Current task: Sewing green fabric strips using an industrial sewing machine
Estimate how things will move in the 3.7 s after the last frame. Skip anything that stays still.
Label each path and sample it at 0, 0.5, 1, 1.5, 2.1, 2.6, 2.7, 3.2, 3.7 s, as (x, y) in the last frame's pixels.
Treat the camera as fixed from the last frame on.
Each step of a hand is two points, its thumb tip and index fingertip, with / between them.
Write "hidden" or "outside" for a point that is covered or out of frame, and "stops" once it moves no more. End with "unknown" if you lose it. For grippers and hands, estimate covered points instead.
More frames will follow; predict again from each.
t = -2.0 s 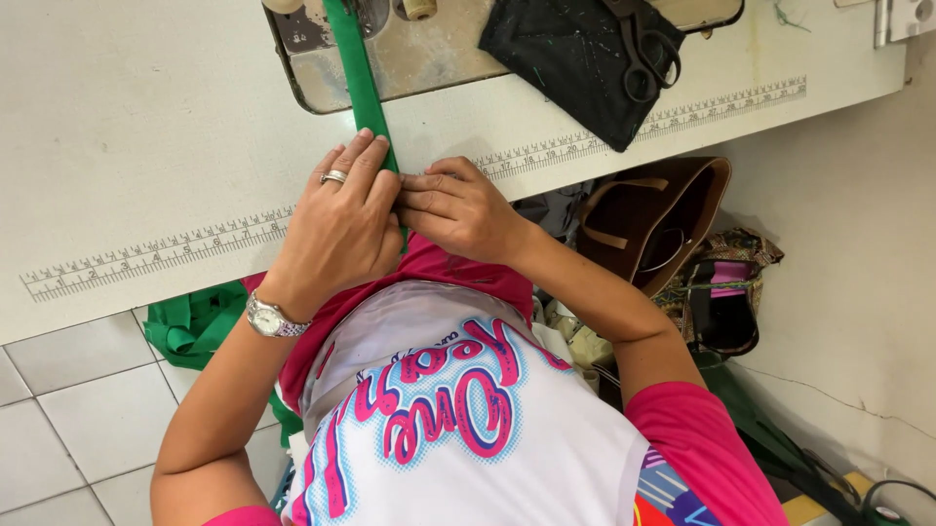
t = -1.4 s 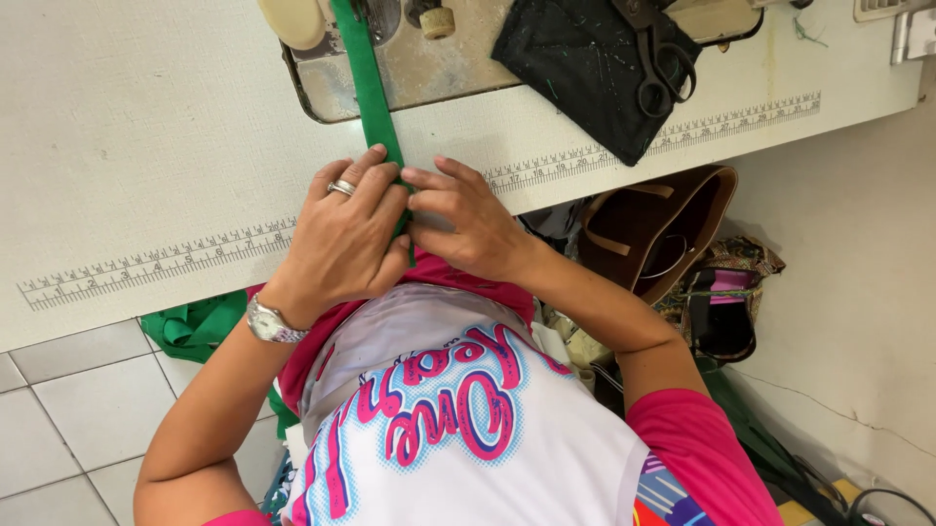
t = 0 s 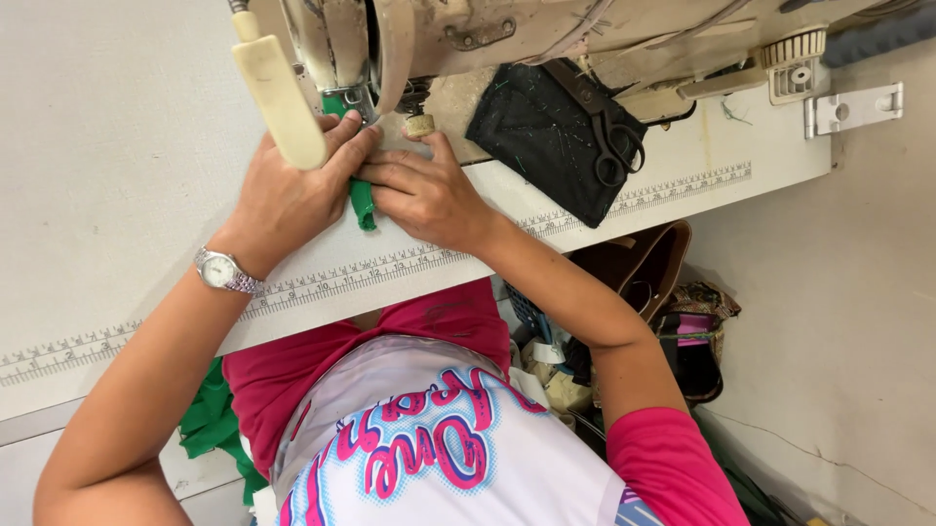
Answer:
green fabric strip: (360, 193) (362, 164) (354, 148) (349, 124) (352, 129) (347, 122) (348, 118) (330, 110) (313, 130)
left hand: (343, 156)/(372, 129) (368, 223)/(357, 216) (377, 212)/(365, 209) (378, 176)/(365, 181) (353, 178)/(352, 171) (360, 173)/(361, 169) (354, 173)/(357, 166) (326, 152)/(330, 112) (305, 366)/(306, 350)
right hand: (365, 195)/(368, 197) (381, 209)/(383, 208) (382, 228)/(378, 225) (383, 204)/(382, 197) (387, 193)/(375, 174) (376, 196)/(371, 181) (375, 193)/(368, 174) (373, 189)/(366, 151) (364, 390)/(362, 373)

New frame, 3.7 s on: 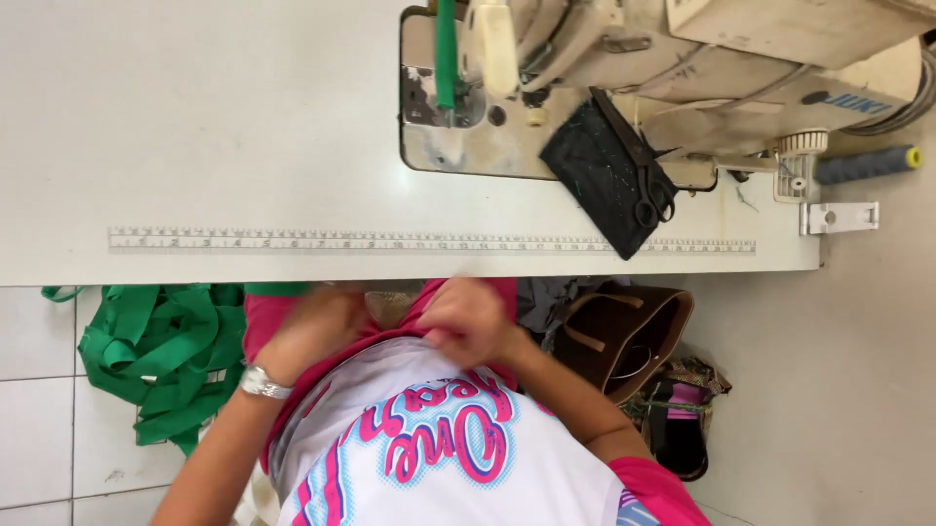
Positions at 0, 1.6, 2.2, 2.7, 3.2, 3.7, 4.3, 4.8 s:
green fabric strip: (281, 289) (366, 253) (571, 316) (581, 344) (523, 296) (514, 292) (533, 277) (516, 274)
dark metal scissors: (638, 164) (638, 164) (638, 164) (638, 164) (638, 164) (640, 133) (557, 298) (671, 201)
left hand: (360, 308)/(361, 295) outside/(63, 397) (542, 369)/(590, 356) (551, 365)/(559, 354) (488, 314)/(489, 317) (492, 313)/(509, 288) (521, 327)/(540, 248) (495, 287)/(474, 289)
right hand: (426, 326)/(423, 313) (684, 271)/(675, 265) (568, 364)/(563, 329) (608, 331)/(599, 309) (570, 189)/(585, 155) (647, 147)/(657, 122) (548, 288)/(577, 285) (613, 166)/(611, 146)

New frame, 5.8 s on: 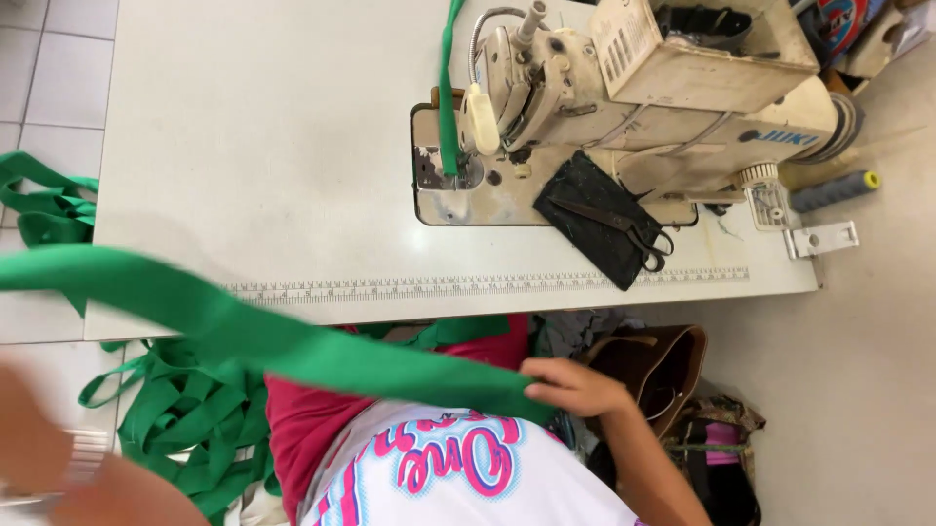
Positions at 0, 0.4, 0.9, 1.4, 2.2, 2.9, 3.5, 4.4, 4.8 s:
green fabric strip: (292, 348) (526, 339) (450, 311) (542, 339) (390, 260) (406, 261) (407, 267) stops
left hand: (127, 325)/(50, 297) (489, 446)/(510, 376) (444, 391)/(441, 351) (292, 429)/(308, 420) (308, 195)/(330, 157) (371, 234)/(395, 221) (374, 239)/(392, 219) (299, 220)/(317, 203) (357, 221)/(362, 220)
right hand: (531, 392)/(526, 393) (566, 310)/(558, 280) (457, 324)/(478, 315) (682, 298)/(695, 306) (467, 319)/(459, 308) (425, 273)/(427, 249) (431, 269)/(430, 256) (432, 275)/(428, 258) (438, 273)/(424, 258)

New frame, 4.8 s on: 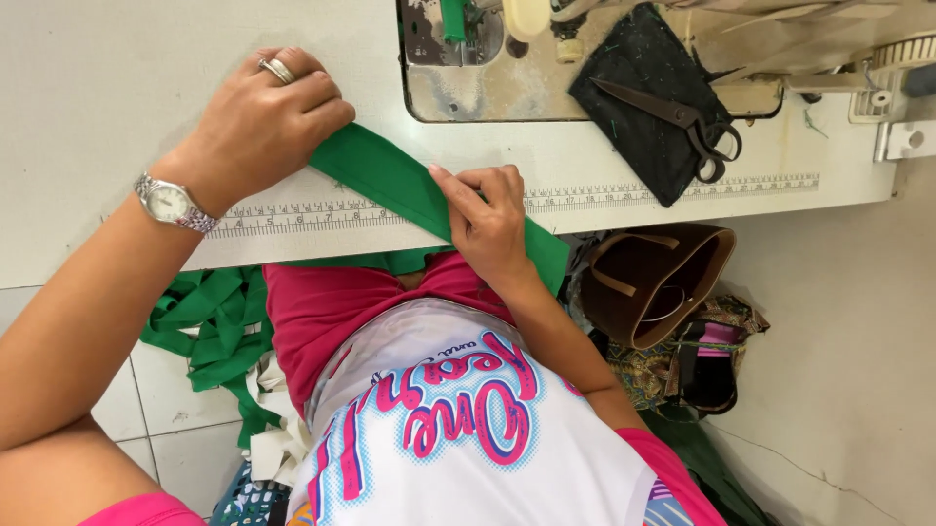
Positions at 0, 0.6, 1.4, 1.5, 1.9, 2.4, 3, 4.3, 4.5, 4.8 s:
green fabric strip: (398, 181) (397, 181) (374, 165) (373, 166) (374, 149) (374, 150) (372, 150) (469, 212) (464, 205) (460, 197)
left hand: (333, 107)/(341, 107) (317, 125)/(340, 111) (333, 174)/(339, 116) (333, 172)/(340, 120) (336, 128)/(328, 120) (338, 112)/(337, 114) (339, 109)/(336, 100) (467, 138)/(477, 101) (460, 139)/(473, 98) (452, 122)/(458, 85)
right hand: (449, 188)/(431, 170) (445, 201)/(433, 182) (382, 215)/(398, 159) (392, 211)/(398, 167) (397, 189)/(398, 155) (408, 162)/(394, 142) (408, 161)/(402, 148) (512, 130)/(488, 105) (504, 119)/(479, 99) (500, 98)/(470, 74)

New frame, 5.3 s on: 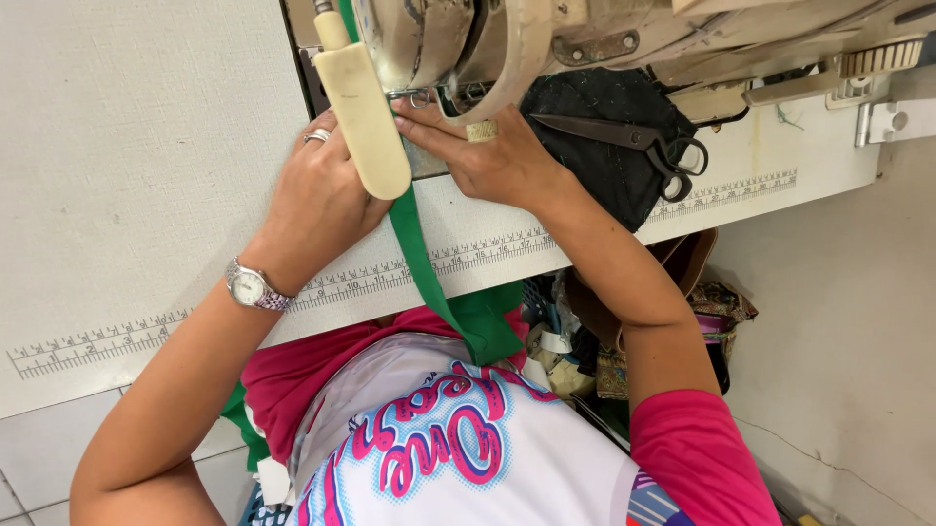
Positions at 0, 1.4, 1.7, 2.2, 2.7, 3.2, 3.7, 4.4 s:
green fabric strip: (415, 256) (380, 276) (392, 288) (404, 226) (406, 219) (413, 258) (412, 248) (410, 260)
left hand: (386, 170)/(385, 147) (374, 320)/(357, 299) (387, 315)/(359, 278) (418, 289)/(416, 276) (424, 304)/(418, 269) (399, 216)/(409, 204) (391, 237)/(404, 208) (402, 202)/(408, 167)
right hand: (443, 135)/(401, 118) (407, 283)/(404, 266) (406, 292)/(395, 285) (413, 300)/(417, 295) (420, 288)/(424, 286) (425, 292)/(431, 287) (432, 300)/(432, 293) (427, 298)/(421, 292)

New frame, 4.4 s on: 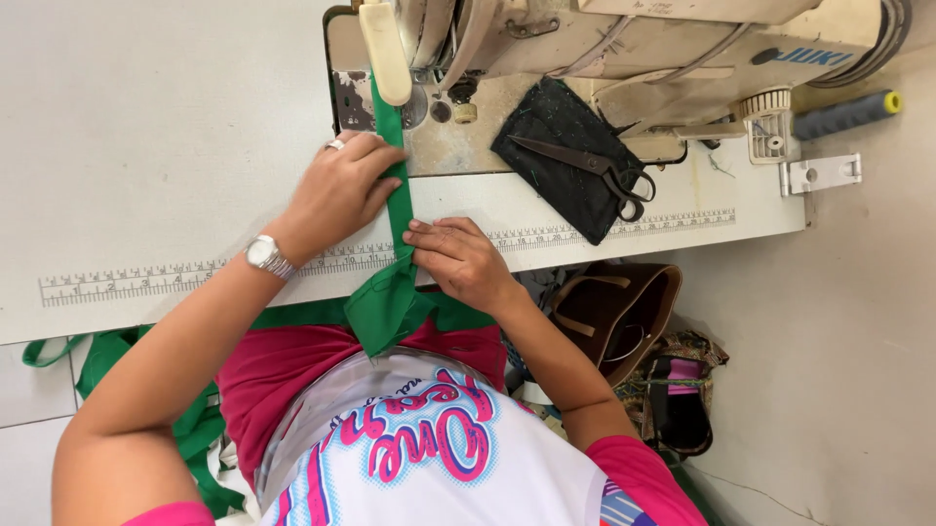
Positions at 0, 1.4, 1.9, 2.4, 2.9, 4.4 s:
green fabric strip: (401, 226) (401, 225) (405, 213) (415, 223) (369, 251) (397, 221)
left hand: (397, 179)/(405, 147) (389, 177)/(402, 161) (372, 124)/(387, 105) (405, 256)/(405, 242) (374, 288)/(363, 271) (392, 185)/(395, 174)
right hand: (414, 255)/(409, 255) (410, 203)/(414, 208) (407, 137)/(404, 144) (421, 159)/(413, 141) (398, 242)/(399, 226) (407, 249)/(406, 250)

